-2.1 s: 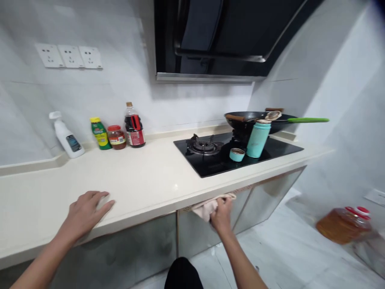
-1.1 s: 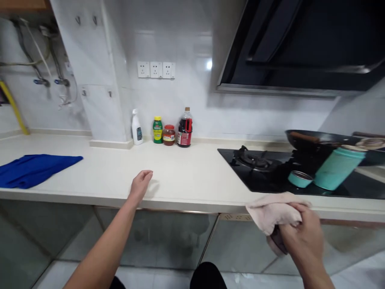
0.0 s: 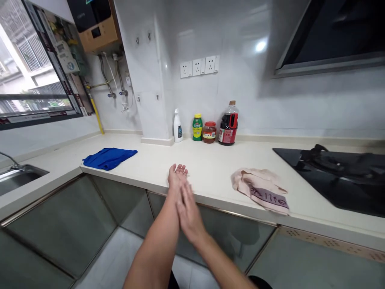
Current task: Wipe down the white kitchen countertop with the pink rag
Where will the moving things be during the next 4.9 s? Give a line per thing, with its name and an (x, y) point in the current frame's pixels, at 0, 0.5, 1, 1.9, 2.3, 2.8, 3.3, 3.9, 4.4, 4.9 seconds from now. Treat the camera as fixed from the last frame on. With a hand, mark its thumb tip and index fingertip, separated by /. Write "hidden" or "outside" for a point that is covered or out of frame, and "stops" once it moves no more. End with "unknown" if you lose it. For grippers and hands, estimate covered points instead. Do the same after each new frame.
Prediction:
pink rag: (260, 189) (260, 189) (260, 189) (213, 177) (233, 201) (301, 217) (271, 213) (276, 190) (230, 172) (324, 194)
left hand: (175, 163)/(176, 166) (170, 167)/(176, 165) (169, 166)/(175, 166) (187, 163)/(186, 164) (199, 169)/(196, 169) (200, 169)/(198, 170) (201, 170)/(198, 170) (199, 171)/(198, 172) (203, 173)/(202, 174) (204, 173)/(203, 175)
right hand: (180, 203)/(182, 186) (176, 259)/(173, 252) outside (206, 187)/(211, 176) (250, 217)/(248, 202) (310, 221)/(320, 218) (285, 207)/(282, 209) (305, 175)/(303, 173) (221, 185)/(223, 179) (330, 193)/(329, 193)

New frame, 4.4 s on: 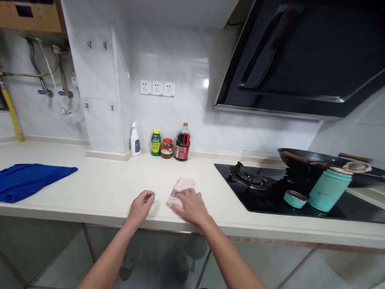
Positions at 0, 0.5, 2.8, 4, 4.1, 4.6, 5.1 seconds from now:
pink rag: (182, 191) (242, 203) (199, 167) (210, 179) (207, 175) (210, 179) (229, 212)
left hand: (155, 197)/(155, 197) (156, 196)/(156, 198) (134, 202)/(133, 198) (134, 202)/(134, 196) (133, 202)/(134, 196) (133, 197)/(133, 195) (133, 198)/(133, 195)
right hand: (173, 206)/(176, 199) (244, 203)/(244, 203) (199, 170)/(199, 167) (213, 184)/(215, 181) (209, 178)/(211, 174) (213, 186)/(214, 180) (236, 234)/(230, 207)

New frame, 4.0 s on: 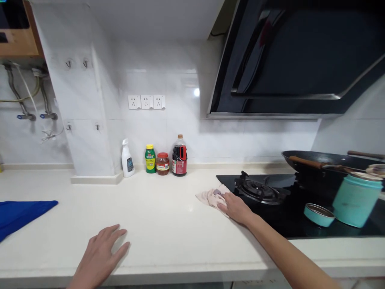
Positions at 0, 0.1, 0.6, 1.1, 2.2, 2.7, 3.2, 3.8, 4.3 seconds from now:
pink rag: (214, 197) (210, 192) (215, 198) (244, 244) (235, 256) (299, 254) (205, 263) (234, 239) (213, 214)
right hand: (219, 204)/(220, 200) (213, 196)/(214, 190) (219, 208)/(219, 199) (259, 277)/(245, 237) (246, 276)/(238, 263) (307, 277)/(296, 255) (206, 284)/(192, 259) (252, 222)/(244, 205) (209, 212)/(210, 201)

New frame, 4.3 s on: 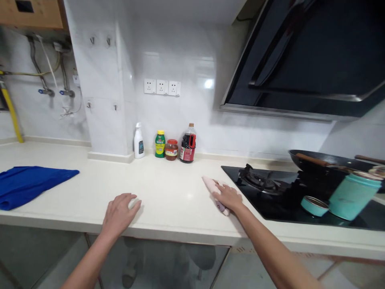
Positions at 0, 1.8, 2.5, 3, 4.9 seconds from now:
pink rag: (217, 195) hidden hidden hidden (208, 235)

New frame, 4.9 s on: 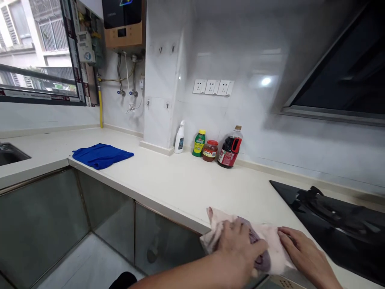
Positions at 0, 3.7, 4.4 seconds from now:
pink rag: (244, 242) (185, 184) (268, 251)
left hand: (259, 271)/(261, 244) (200, 189)/(196, 180) outside/(312, 268)
right hand: (281, 235)/(276, 232) (285, 234)/(280, 231) (308, 228)/(292, 224)

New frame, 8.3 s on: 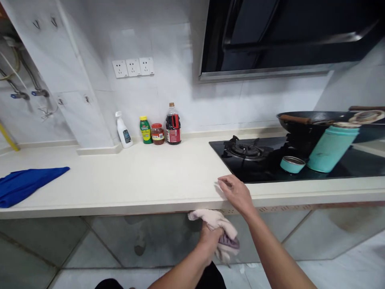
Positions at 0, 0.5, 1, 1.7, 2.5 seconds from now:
pink rag: (218, 230) (163, 262) (147, 270) (117, 264) (101, 244)
left hand: (225, 231)/(220, 219) (165, 250)/(170, 249) (150, 283)/(146, 250) (106, 241)/(109, 246) (80, 188)/(88, 189)
right hand: (221, 182)/(219, 183) (174, 269)/(171, 244) (148, 249)/(154, 256) (142, 264)/(149, 257) unknown

